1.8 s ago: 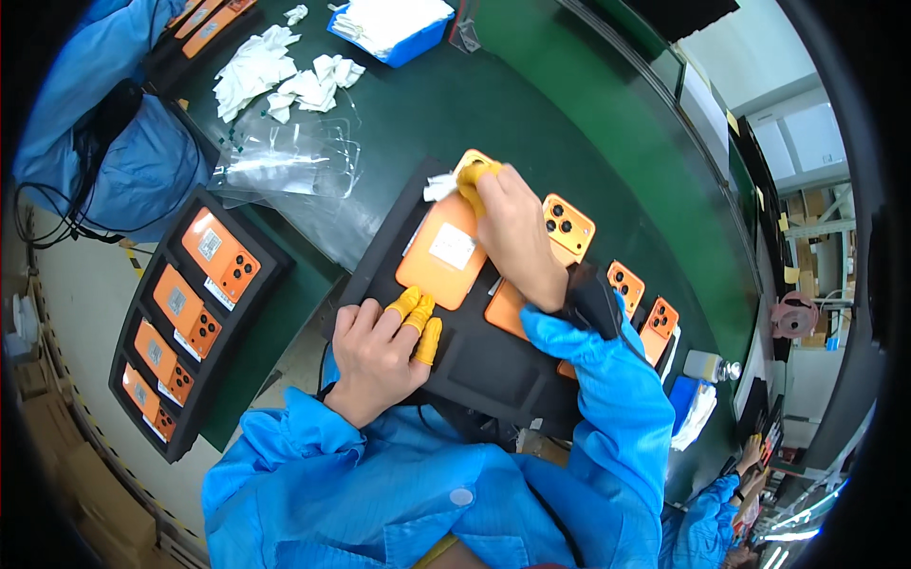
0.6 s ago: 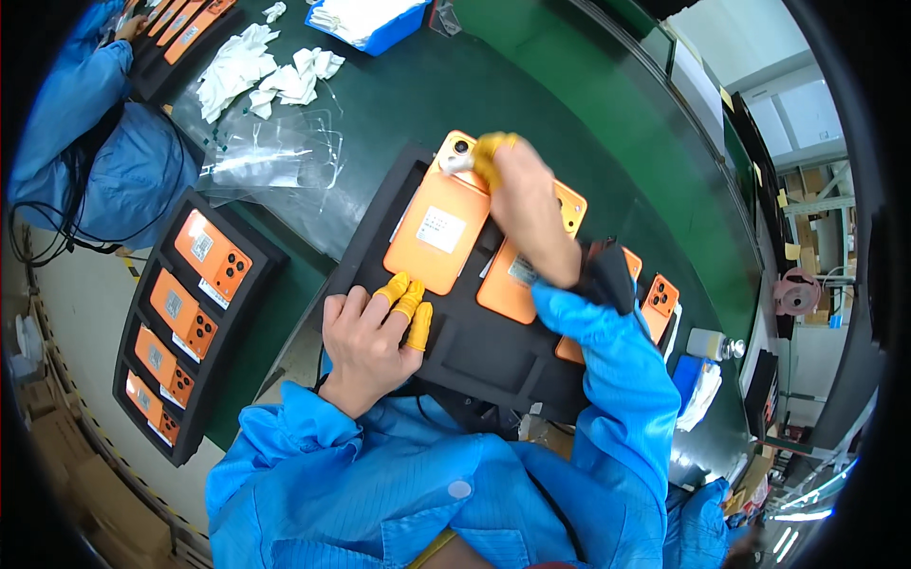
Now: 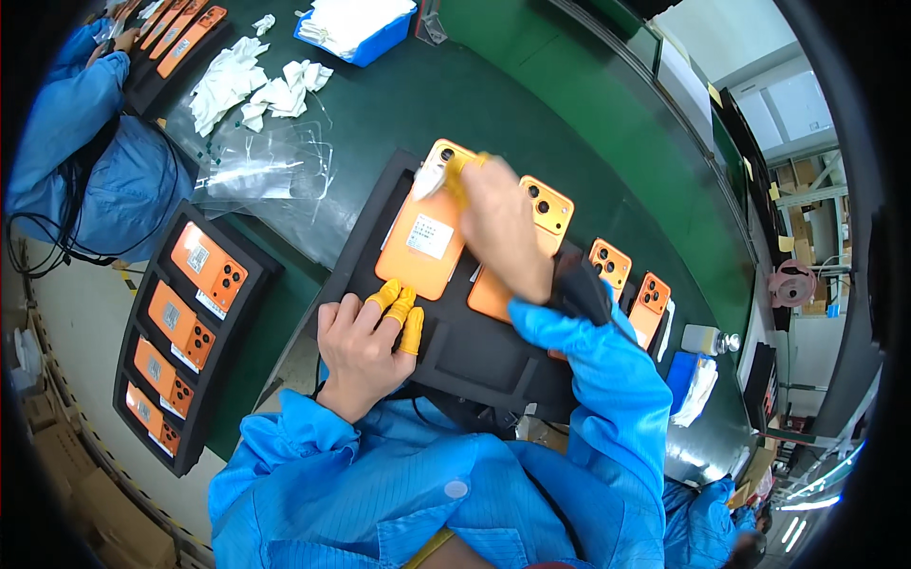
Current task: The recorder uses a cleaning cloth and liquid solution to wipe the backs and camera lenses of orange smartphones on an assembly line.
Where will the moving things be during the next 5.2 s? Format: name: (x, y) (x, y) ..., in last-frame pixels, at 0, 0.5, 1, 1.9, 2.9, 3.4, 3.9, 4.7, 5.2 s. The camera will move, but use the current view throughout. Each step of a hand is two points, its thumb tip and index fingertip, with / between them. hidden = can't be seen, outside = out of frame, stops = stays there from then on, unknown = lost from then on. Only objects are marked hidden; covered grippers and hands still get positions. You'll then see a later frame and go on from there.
small crumpled white cloth: (431, 179) (423, 237) (410, 181) (445, 158) (331, 233) (346, 251) (333, 256) (657, 376) (656, 375)
left hand: (407, 318)/(397, 308) (410, 319)/(402, 306) (410, 320)/(400, 316) (400, 317)/(393, 310) (388, 299)/(380, 283) (381, 293)/(377, 282) (390, 306)/(380, 303) (436, 385)/(455, 378) (601, 460)/(633, 312)
right hand: (465, 199)/(456, 183) (451, 254)/(449, 242) (442, 195)/(436, 181) (471, 167)/(467, 152) (360, 233)/(359, 213) (379, 255)/(384, 227) (354, 261)/(345, 250) (657, 387)/(667, 382) (700, 379)/(708, 378)

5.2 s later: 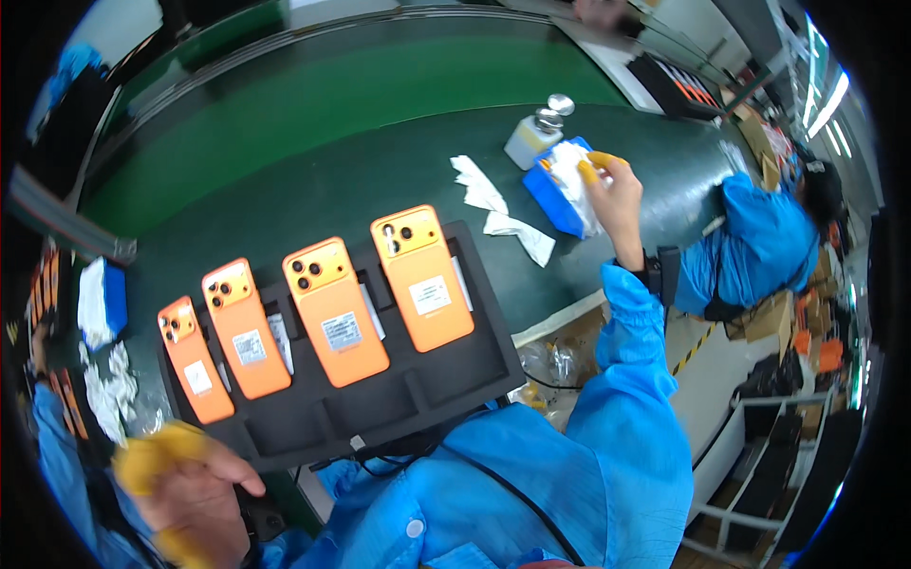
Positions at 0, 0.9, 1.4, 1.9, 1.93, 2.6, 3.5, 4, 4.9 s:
folded white cleaning cloth: (572, 165) (417, 215) (392, 250) (385, 280) (382, 278) (376, 288) (569, 117) (425, 220) (417, 230)
left hand: (189, 527)/(155, 418) (390, 517)/(323, 372) (335, 269)/(309, 219) (339, 258)/(352, 250) (337, 258)/(350, 249) (352, 272)/(352, 262) (445, 396)/(439, 348) (426, 374)/(418, 323) (422, 366)/(414, 331)
right hand: (587, 167)/(595, 157) (425, 199)/(416, 187) (400, 237)/(391, 226) (401, 244)/(378, 240) (402, 242)/(379, 238) (402, 279)/(385, 264) (573, 136)/(564, 127) (453, 238)/(432, 224) (435, 257)/(415, 239)

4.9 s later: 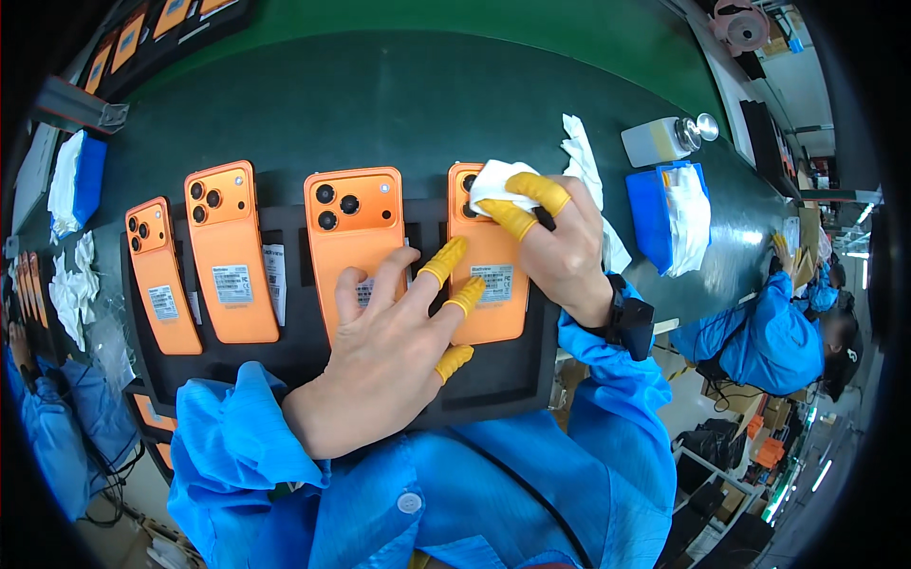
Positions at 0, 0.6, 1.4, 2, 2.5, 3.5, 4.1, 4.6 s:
folded white cleaning cloth: (498, 185) (491, 201) (485, 198) (505, 189) (516, 176) (531, 207) (700, 133) (385, 191)
left hand: (448, 355)/(452, 311) (446, 356)/(452, 308) (440, 357)/(451, 307) (443, 358)/(457, 301) (446, 393)/(467, 320) (356, 395)/(337, 345) (347, 376)/(323, 328) (363, 378)/(343, 331)
right hand: (505, 225)/(493, 198) (498, 238)/(493, 219) (496, 239)/(485, 221) (511, 224)/(501, 205) (520, 216)/(506, 196) (544, 244)/(523, 221) (701, 161)/(698, 138) (422, 240)/(387, 218)

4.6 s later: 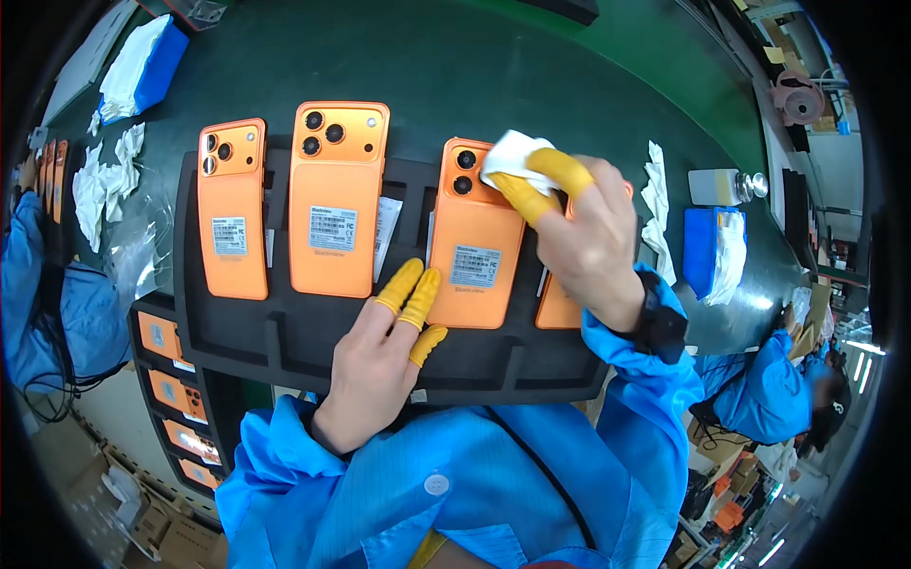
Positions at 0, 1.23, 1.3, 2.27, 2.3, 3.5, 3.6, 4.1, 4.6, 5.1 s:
folded white cleaning cloth: (515, 159) (503, 146) (495, 146) (491, 175) (489, 177) (523, 172) (513, 167) (518, 175) (529, 178) (551, 175)
right hand: (532, 213)/(515, 183) (509, 196)/(499, 168) (507, 195)/(497, 168) (507, 224)/(493, 197) (507, 226)/(494, 199) (527, 211)/(514, 186) (522, 212)/(507, 185) (525, 215)/(516, 188) (540, 218)/(521, 191) (557, 220)/(544, 194)

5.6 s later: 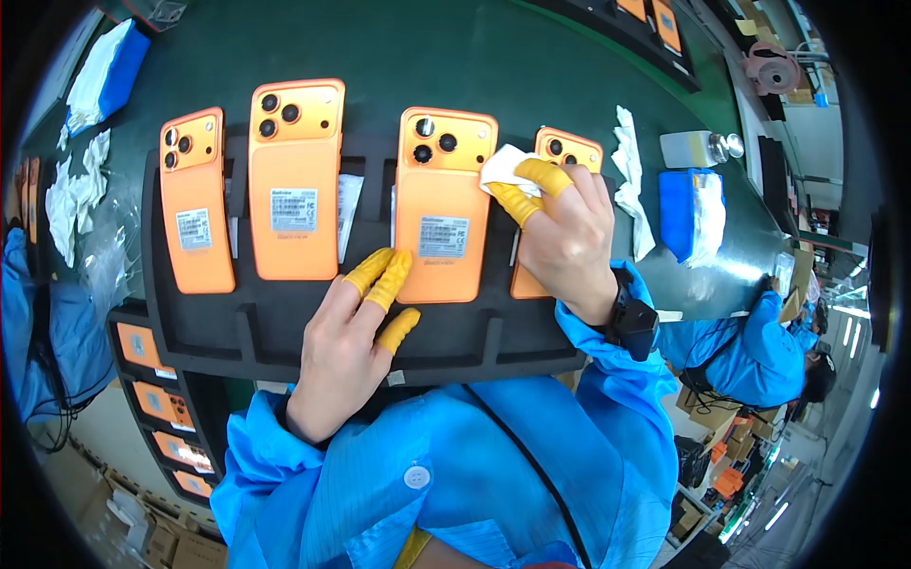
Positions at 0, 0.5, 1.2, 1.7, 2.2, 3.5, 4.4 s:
folded white cleaning cloth: (508, 169) (729, 151) (323, 113) (318, 108) (341, 133) (354, 125) (367, 129)
left hand: (400, 322)/(398, 267) (444, 365)/(448, 312) (354, 329)/(343, 292) stops
right hand: (527, 212)/(514, 190) (725, 177)/(725, 148) (352, 151)/(330, 131) (357, 156)/(325, 131) (376, 172)/(340, 152) (383, 163)/(353, 140) (399, 170)/(366, 149)

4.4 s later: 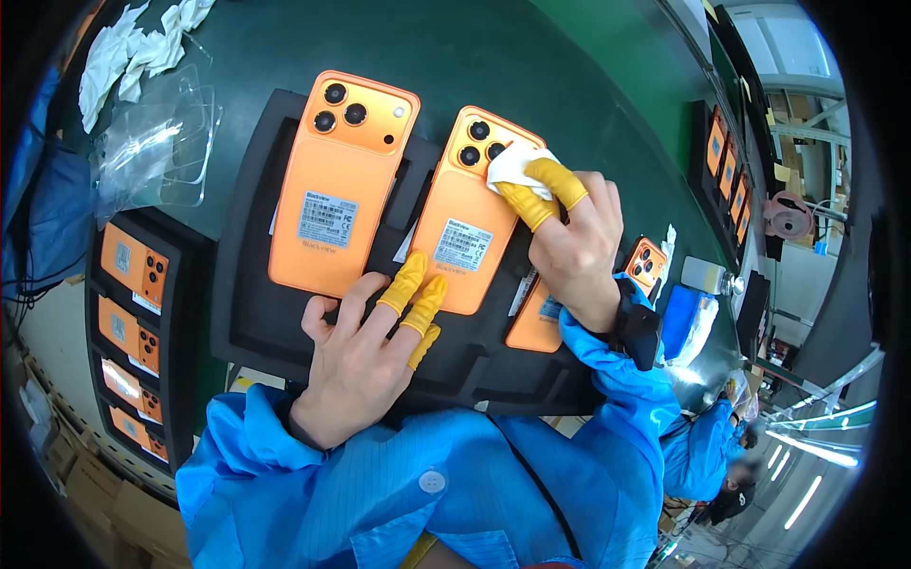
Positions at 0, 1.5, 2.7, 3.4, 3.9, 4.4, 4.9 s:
folded white cleaning cloth: (518, 168) (522, 152) (521, 196) (438, 107) (368, 79) (368, 120) (394, 98)
left hand: (415, 337)/(421, 300) (411, 335)/(416, 296) (410, 336)/(410, 300) (320, 292)/(283, 242) (331, 295)/(304, 276) stops
right hand: (526, 216)/(513, 186) (530, 200)/(519, 173) (531, 247)/(525, 223) (468, 165)/(448, 139) (394, 135)/(377, 109) (397, 170)/(380, 143) (416, 157)/(400, 129)

